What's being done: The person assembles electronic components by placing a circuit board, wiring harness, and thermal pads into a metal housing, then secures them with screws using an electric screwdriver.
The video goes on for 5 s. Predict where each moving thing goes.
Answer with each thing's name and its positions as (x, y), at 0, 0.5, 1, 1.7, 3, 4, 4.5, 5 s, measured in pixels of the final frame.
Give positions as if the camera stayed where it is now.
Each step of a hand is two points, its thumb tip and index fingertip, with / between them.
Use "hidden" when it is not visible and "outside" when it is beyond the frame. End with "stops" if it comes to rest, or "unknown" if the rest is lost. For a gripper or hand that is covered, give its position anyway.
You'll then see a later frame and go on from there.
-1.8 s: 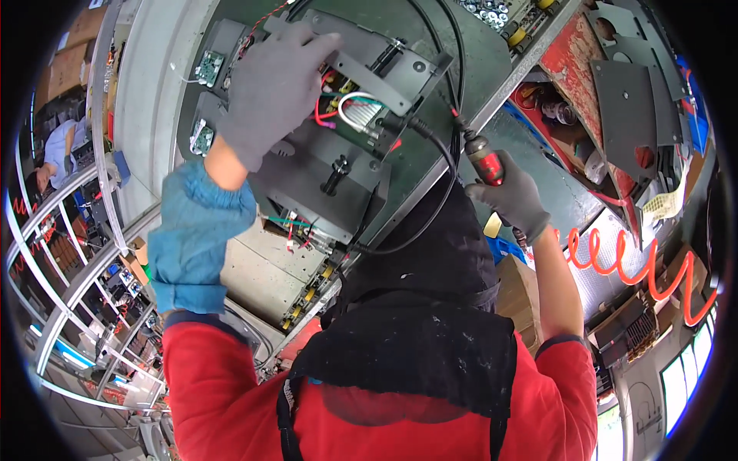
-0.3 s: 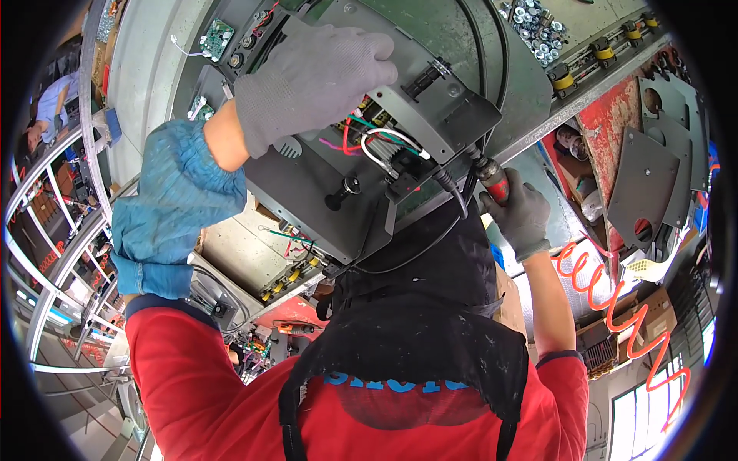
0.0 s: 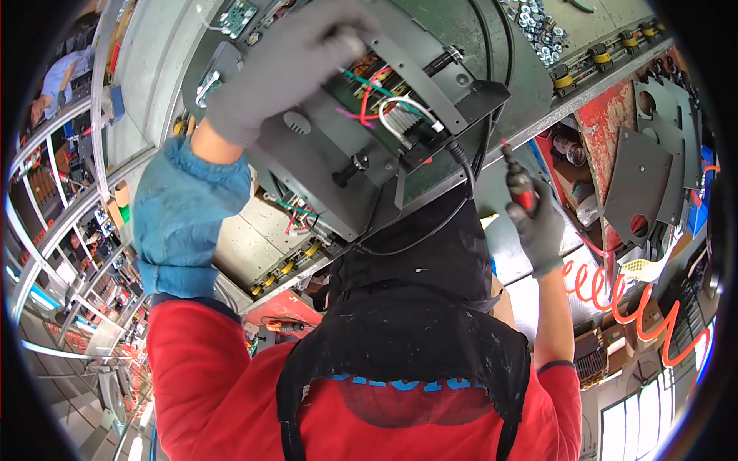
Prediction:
red and black power screwdriver: (519, 184) (467, 253) (459, 258) (479, 255) (511, 184) (394, 282) (348, 293) (356, 292)
gray metal housing with power cord: (413, 81) (413, 81) (413, 81) (413, 81) (401, 69) (407, 104) stops
left hand: (348, 53)/(372, 34) (378, 176)/(402, 176) (400, 165)/(417, 192) (428, 156)/(445, 179) (443, 149)/(463, 109) (288, 214)/(314, 192) (269, 231)/(293, 224) (282, 243)/(304, 235)
right hand: (502, 205)/(528, 181) (464, 306)/(479, 246) (453, 301)/(466, 259) (503, 287)/(471, 274) (501, 218)/(525, 183) (383, 323)/(413, 264) (339, 324)/(364, 285) (348, 317)/(368, 285)

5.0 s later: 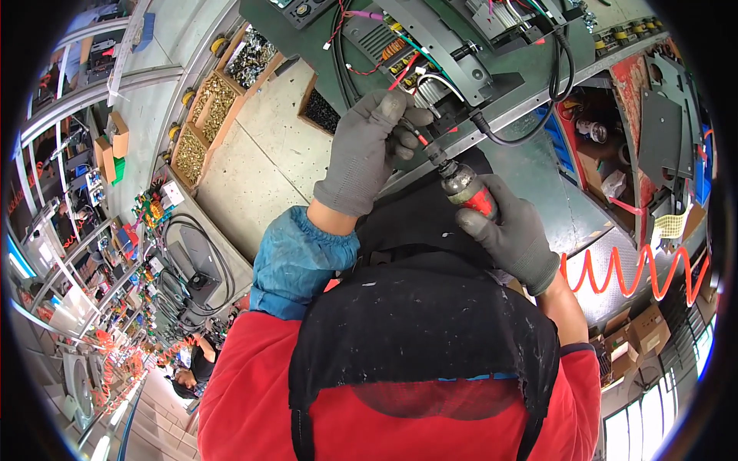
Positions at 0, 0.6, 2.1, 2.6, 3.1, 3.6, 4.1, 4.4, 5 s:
red and black power screwdriver: (465, 187) (484, 202) (502, 163) (500, 156) (506, 157) (487, 201) (476, 208) (479, 210) (480, 215)
gray metal housing with power cord: (427, 55) (427, 55) (443, 70) (441, 73) (443, 68) (431, 60) stops
left hand: (392, 92)/(409, 102) (383, 99)/(407, 126) (404, 44)/(429, 38) (403, 46)/(427, 41) (404, 45)/(435, 35) (369, 117)/(382, 101) (400, 131)/(411, 114) (403, 132)/(412, 116) (427, 142)/(421, 126)
right hand: (457, 220)/(474, 185) (479, 240)/(490, 198) (490, 188)/(511, 156) (494, 174)/(512, 152) (495, 177)/(518, 154) (483, 241)/(495, 195) (471, 246)/(486, 202) (472, 245)/(486, 205) (476, 247)/(489, 210)

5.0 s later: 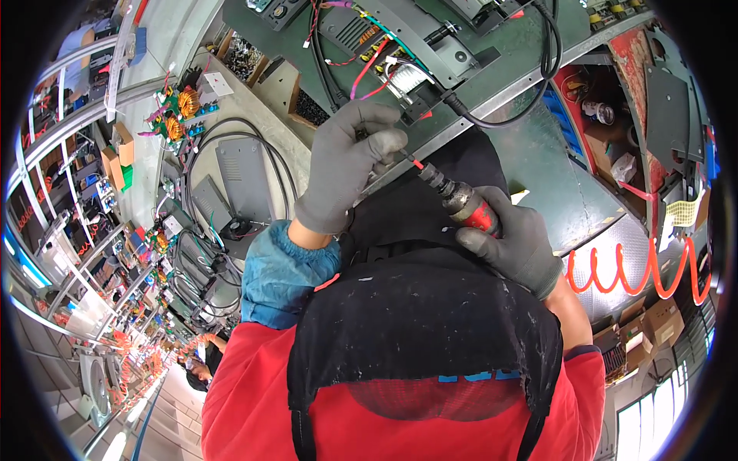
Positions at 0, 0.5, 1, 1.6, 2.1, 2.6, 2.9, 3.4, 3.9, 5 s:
red and black power screwdriver: (464, 204) (512, 165) (516, 154) (514, 147) (562, 147) (633, 38) hidden hidden hidden hidden
gray metal housing with power cord: (490, 10) (490, 10) (490, 10) (490, 10) (490, 10) (490, 10) (490, 10) outside outside outside
gray metal housing with power cord: (409, 46) (403, 41) (402, 43) (402, 41) (411, 26) (403, 3) (381, 22) (380, 29) (326, 85) (328, 69)
green work pallet: (421, 35) (421, 35) (421, 35) (421, 35) (421, 35) (421, 35) (421, 35) outside (369, 13) (373, 12)
left hand: (397, 131)/(394, 115) (456, 124)/(455, 70) (434, 108)/(462, 71) (439, 106)/(468, 69) (454, 95)/(458, 68) outside/(422, 4) (452, 11)/(434, 27) (460, 30)/(451, 31) (343, 50)/(333, 71) (344, 53)/(335, 65)
right hand: (459, 238)/(475, 198) (490, 210)/(515, 164) (502, 191)/(525, 151) (504, 176)/(527, 142) (553, 168)/(573, 134) (622, 35)/(639, 42) outside outside (470, 34)/(445, 14) (482, 50)/(463, 32)

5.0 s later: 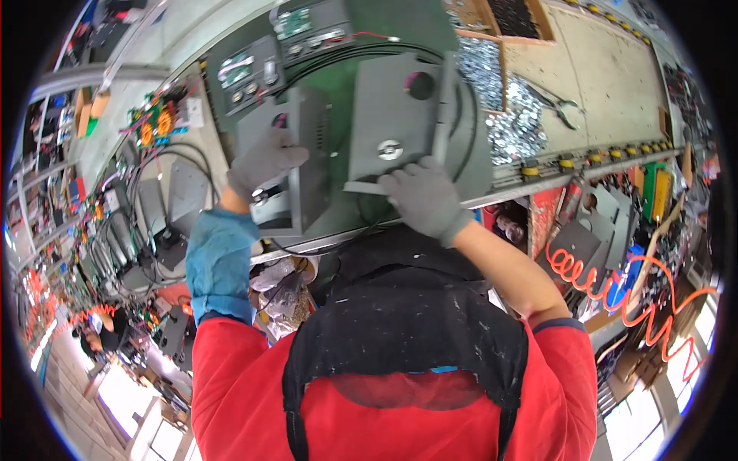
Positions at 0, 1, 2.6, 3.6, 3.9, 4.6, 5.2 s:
red and black power screwdriver: (568, 205) (576, 127) (508, 96) (495, 84) (499, 79) (511, 177) (500, 206)
gray metal housing with power cord: (398, 121) (421, 116) (407, 117) (402, 115) (407, 113) (407, 122) (407, 122)
left hand: (298, 157)/(289, 159) (415, 82)/(420, 72) (423, 110)/(417, 112) (426, 113)/(415, 115) (430, 107)/(422, 104) (395, 142)/(409, 138) (409, 163)/(418, 158)
right hand: (394, 198)/(387, 181) (564, 155)/(562, 146) (507, 137)/(494, 114) (494, 120)/(485, 91) (494, 118)/(487, 83) (509, 205)/(497, 163) (497, 226)/(488, 192)

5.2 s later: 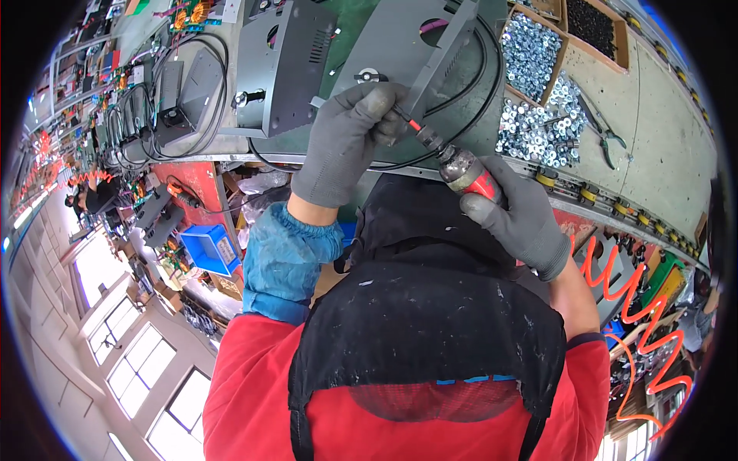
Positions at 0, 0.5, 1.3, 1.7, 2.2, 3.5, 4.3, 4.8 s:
red and black power screwdriver: (464, 172) (478, 181) (465, 163) (463, 165) (463, 163) (319, 183) (352, 126) (341, 107)
gray metal housing with power cord: (404, 52) (412, 62) (407, 69) (403, 70) (405, 67) (372, 66) stops
gray metal housing with power cord: (280, 67) (280, 67) (280, 67) (280, 67) (280, 67) (280, 67) (279, 75) (272, 100)
left hand: (380, 88)/(404, 95) (415, 118)/(395, 109) (406, 132)/(396, 130) (399, 135)/(400, 133) (410, 133)/(397, 130) (241, 138)/(264, 139) (318, 60)/(311, 62) (294, 111)/(290, 113)
right hand: (463, 203)/(476, 166) (473, 219)/(489, 177) (469, 197)/(479, 153) (466, 189)/(479, 159) (466, 185)/(477, 153) (309, 218)/(338, 172) (329, 153)/(357, 139) (322, 130)/(346, 113)

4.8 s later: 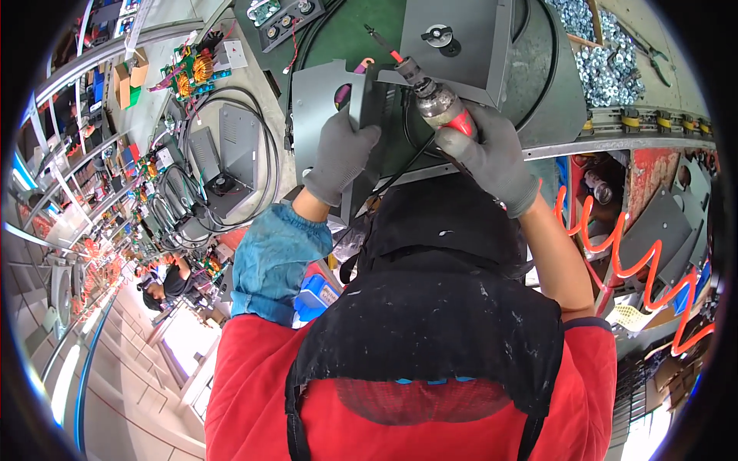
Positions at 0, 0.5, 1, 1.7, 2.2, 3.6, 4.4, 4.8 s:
red and black power screwdriver: (441, 107) (443, 73) (482, 146) (459, 125) (455, 122) (441, 170) (411, 213) (433, 236)
gray metal housing with power cord: (337, 127) (350, 131) (348, 135) (343, 140) (343, 139) (343, 145) stops
left hand: (372, 131)/(366, 134) (384, 133)/(366, 131) (376, 137)/(369, 143) (373, 139)/(368, 142) (372, 140)/(366, 146) (316, 135)/(333, 112) (305, 176)/(320, 142) (343, 194)/(340, 162)
right hand: (436, 140)/(442, 113) (437, 104)/(442, 85) (479, 188)/(489, 135) (473, 159)/(474, 111) (470, 152)/(470, 108) (433, 200)/(452, 152) (410, 241)/(421, 197) (430, 264)/(442, 216)

